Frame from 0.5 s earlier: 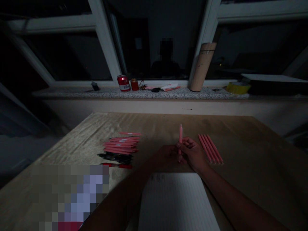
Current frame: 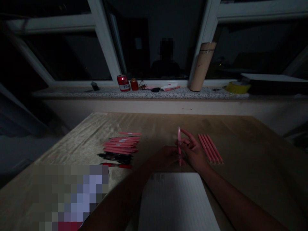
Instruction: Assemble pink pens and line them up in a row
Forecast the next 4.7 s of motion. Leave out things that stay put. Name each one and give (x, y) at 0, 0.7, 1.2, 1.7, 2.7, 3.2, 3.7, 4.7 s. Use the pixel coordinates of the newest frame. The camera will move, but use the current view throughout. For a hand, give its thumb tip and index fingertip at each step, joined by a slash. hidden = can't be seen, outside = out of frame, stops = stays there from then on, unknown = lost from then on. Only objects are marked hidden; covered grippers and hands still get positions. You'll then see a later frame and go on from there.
pink pen: (180, 146) (180, 150) (180, 149) (181, 148) (180, 149) (181, 147) (176, 160) (183, 164)
left hand: (183, 157)/(183, 162) (183, 159)/(181, 164) (183, 159)/(182, 164) (184, 159)/(183, 165) (183, 159)/(180, 164) (174, 146)/(172, 153) (172, 147)/(171, 153) (174, 163)/(172, 157)
right hand: (181, 142)/(181, 131) (180, 145)/(181, 131) (180, 145)/(181, 129) (181, 145)/(183, 128) (181, 144)/(181, 131) (180, 145)/(181, 148) (168, 157)/(172, 162) (171, 166)/(179, 168)

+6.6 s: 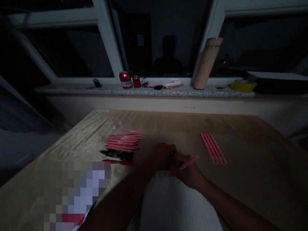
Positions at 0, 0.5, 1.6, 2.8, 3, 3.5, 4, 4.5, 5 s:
pink pen: (184, 166) (184, 165) (188, 163) (186, 165) (186, 165) (185, 166) (186, 165) (187, 164) (191, 155)
left hand: (176, 159)/(175, 155) (176, 158)/(175, 155) (177, 157)/(174, 154) (176, 157)/(174, 155) (176, 157)/(174, 155) (176, 157)/(175, 155) (177, 156)/(175, 155) (177, 156)/(174, 154) (177, 151)/(176, 157)
right hand: (173, 167)/(180, 170) (173, 168)/(180, 170) (176, 163)/(183, 167) (174, 166)/(181, 170) (174, 167)/(182, 170) (174, 166)/(181, 170) (175, 166)/(182, 169) (176, 168)/(183, 169) (178, 155)/(186, 159)

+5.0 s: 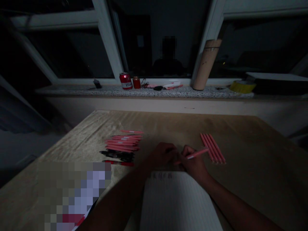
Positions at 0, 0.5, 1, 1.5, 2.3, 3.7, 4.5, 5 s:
pink pen: (191, 156) (189, 148) (184, 141) (183, 141) (183, 141) (181, 147) (217, 140) (223, 145)
left hand: (177, 152)/(176, 157) (176, 148)/(176, 149) (169, 140)/(169, 140) (171, 143)/(169, 139) (170, 142)/(169, 139) (166, 134)/(166, 137) (208, 125)/(210, 125) (213, 130)/(215, 132)
right hand: (178, 155)/(186, 159) (190, 141)/(186, 148) (204, 135)/(192, 140) (207, 135)/(192, 141) (209, 136)/(193, 141) (193, 150)/(191, 156) (226, 158)/(228, 166) (231, 158)/(231, 165)

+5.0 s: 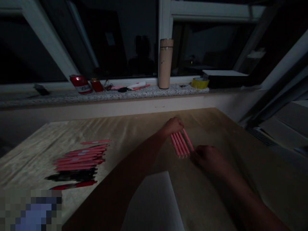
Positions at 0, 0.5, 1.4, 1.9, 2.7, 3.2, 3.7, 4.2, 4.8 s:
right hand: (195, 152)/(196, 158) (194, 153)/(195, 157) (192, 148)/(194, 153) (192, 149)/(195, 156) (191, 148)/(194, 154) (191, 148)/(193, 153) (194, 146)/(195, 153) (190, 143)/(192, 152) (144, 145)/(148, 152)

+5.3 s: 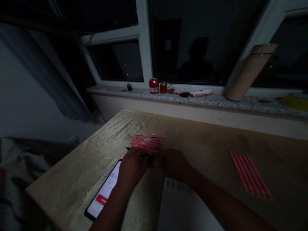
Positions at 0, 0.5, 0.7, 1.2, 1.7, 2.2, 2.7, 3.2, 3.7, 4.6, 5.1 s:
pink pen: hidden (147, 150) (153, 152) (184, 160) (204, 162) (204, 162) (206, 165) (205, 164) (205, 163) (205, 163) (200, 156)
left hand: (145, 159)/(149, 154) (146, 160)/(148, 154) (149, 159)/(150, 152) (186, 156)/(187, 157) (206, 151)/(205, 154) (206, 152)/(203, 155) (206, 152)/(204, 154) (206, 152)/(203, 154) (206, 151)/(203, 154) (206, 151)/(203, 154) (205, 149)/(204, 149)
right hand: (161, 158)/(159, 158) (153, 156)/(153, 157) (158, 155)/(158, 157) (198, 146)/(196, 150) (205, 140)/(205, 146) (206, 143)/(203, 140) (205, 143)/(202, 145) (205, 143)/(202, 145) (205, 143)/(202, 142) (205, 143)/(202, 144) (211, 142)/(207, 142)

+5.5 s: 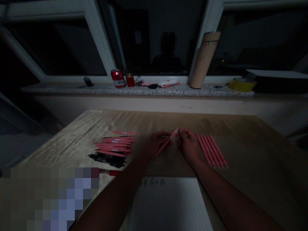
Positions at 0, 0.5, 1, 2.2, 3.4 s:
pink pen: (167, 142) (172, 137) (173, 132) (168, 134) (167, 137)
left hand: (169, 138)/(171, 137) (171, 137)/(171, 138) (161, 130)/(163, 134) (161, 131)/(163, 132) (162, 132)/(159, 141)
right hand: (182, 130)/(179, 134) (182, 129)/(180, 136) (181, 131)/(181, 136) (171, 138)/(170, 135) (169, 140)/(169, 139)

